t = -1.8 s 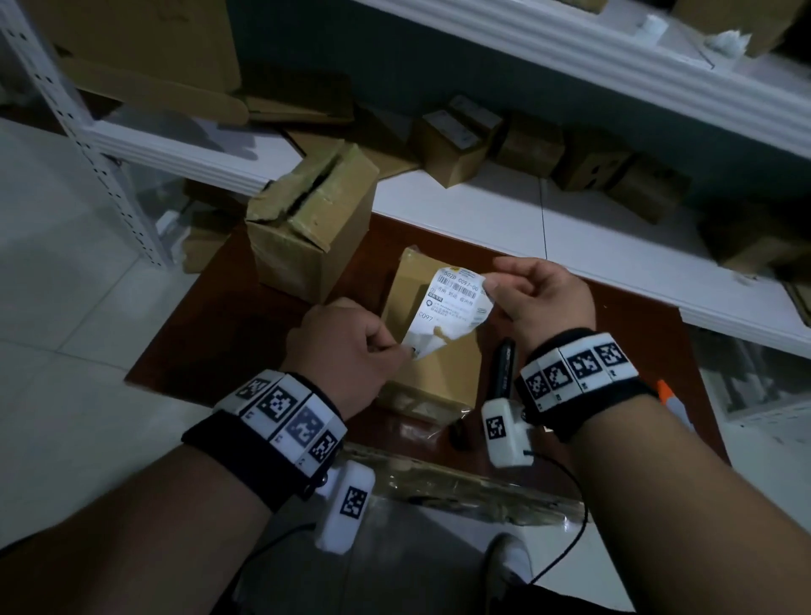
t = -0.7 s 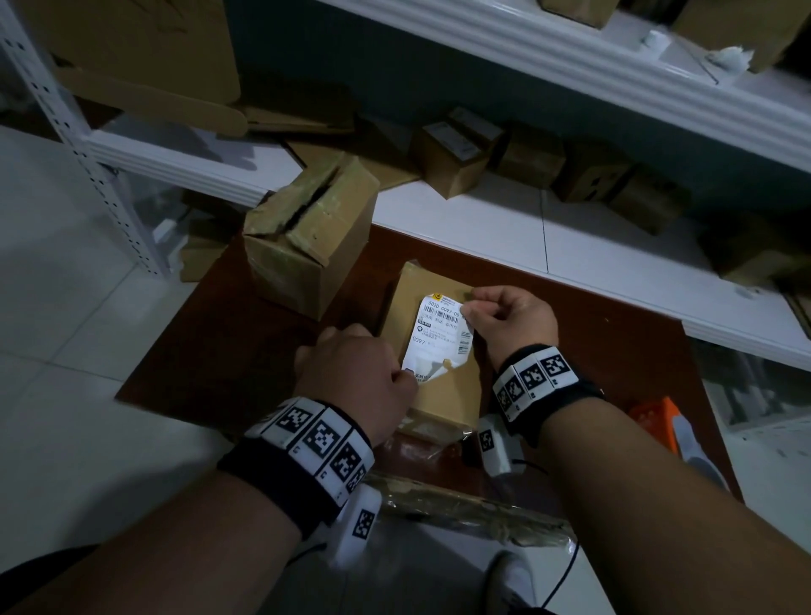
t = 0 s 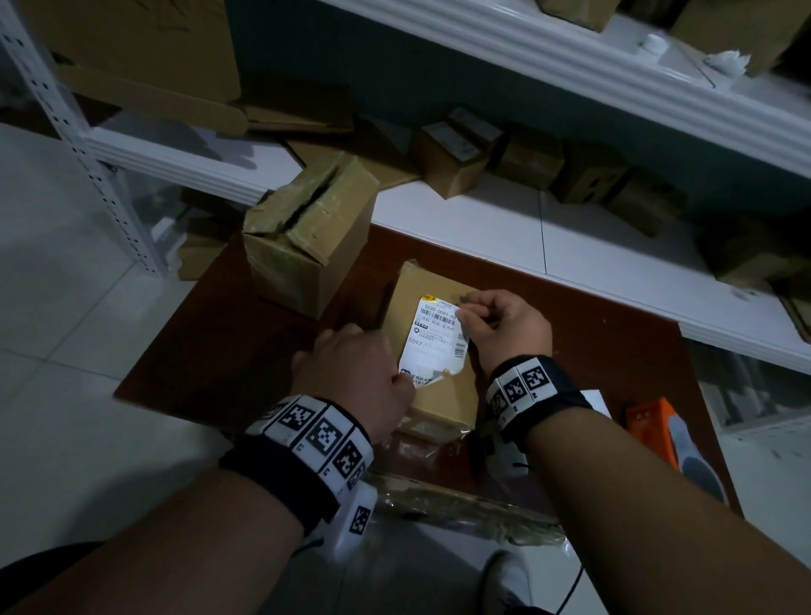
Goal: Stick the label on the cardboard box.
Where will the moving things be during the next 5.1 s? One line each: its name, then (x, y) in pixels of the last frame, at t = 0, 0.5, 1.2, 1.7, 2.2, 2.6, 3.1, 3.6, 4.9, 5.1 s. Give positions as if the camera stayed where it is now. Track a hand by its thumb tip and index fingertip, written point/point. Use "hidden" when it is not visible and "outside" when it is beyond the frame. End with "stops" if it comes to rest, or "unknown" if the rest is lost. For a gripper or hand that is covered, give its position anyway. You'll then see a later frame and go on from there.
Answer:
left hand: (411, 369)/(385, 367) (409, 376)/(407, 342) (410, 379)/(378, 327) (411, 382)/(380, 337) (410, 382)/(380, 336) (409, 382)/(379, 335) (409, 381)/(381, 342) (413, 379)/(386, 352) (413, 349)/(385, 363) (414, 349)/(385, 364)
right hand: (465, 310)/(467, 299) (461, 308)/(467, 295) (438, 307)/(465, 284) (412, 305)/(457, 290) (418, 295)/(453, 293) (440, 300)/(494, 269) (431, 371)/(465, 312) (436, 399)/(493, 318) (476, 320)/(471, 308) (465, 340)/(485, 341)

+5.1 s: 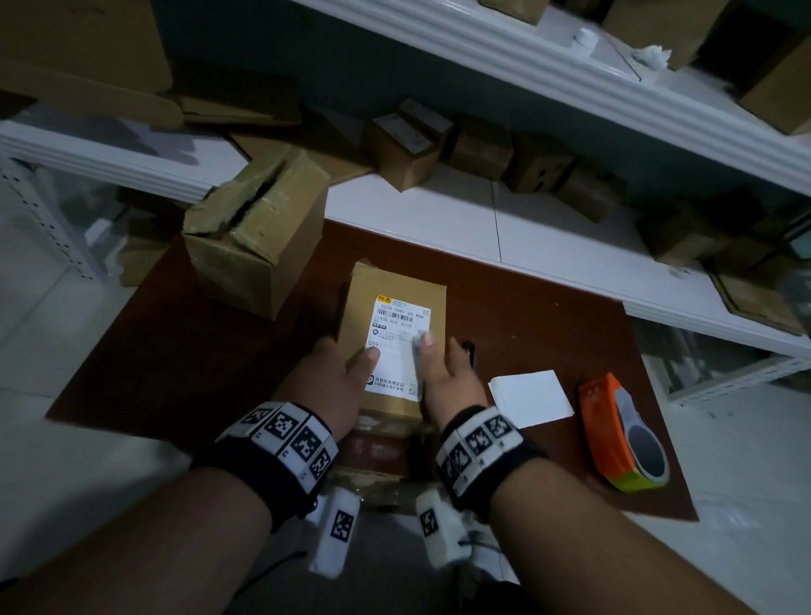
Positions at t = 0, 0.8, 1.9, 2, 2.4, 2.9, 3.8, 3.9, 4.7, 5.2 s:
left hand: (371, 344)/(344, 361) (367, 294)/(346, 324) (358, 330)/(375, 297) (357, 328)/(370, 292) (367, 324)/(363, 289) (369, 330)/(360, 287) (353, 328)/(329, 301) (353, 327)/(329, 288) (369, 335)/(383, 297) (369, 332)/(334, 283)
right hand: (421, 332)/(443, 331) (445, 311)/(432, 335) (411, 341)/(404, 301) (410, 338)/(411, 297) (406, 339)/(420, 297) (406, 336)/(442, 300) (419, 333)/(444, 310) (418, 332)/(448, 301) (406, 343)/(401, 295) (409, 336)/(422, 298)

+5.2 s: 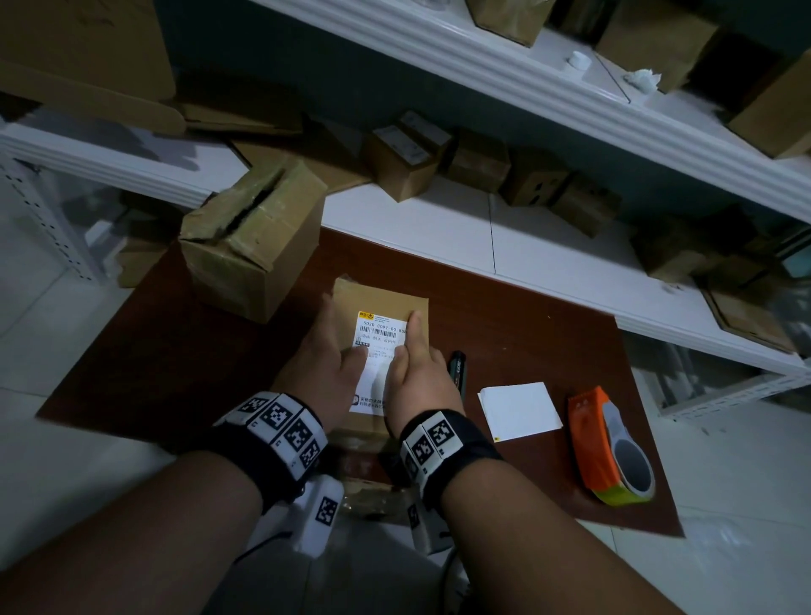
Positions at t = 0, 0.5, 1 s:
white shipping label: (378, 363) (379, 364) (415, 358)
left hand: (359, 340)/(327, 290) (287, 353)/(297, 345) (361, 347)/(323, 319)
right hand: (398, 345)/(413, 307) (439, 365)/(453, 345) (421, 393)/(412, 378)

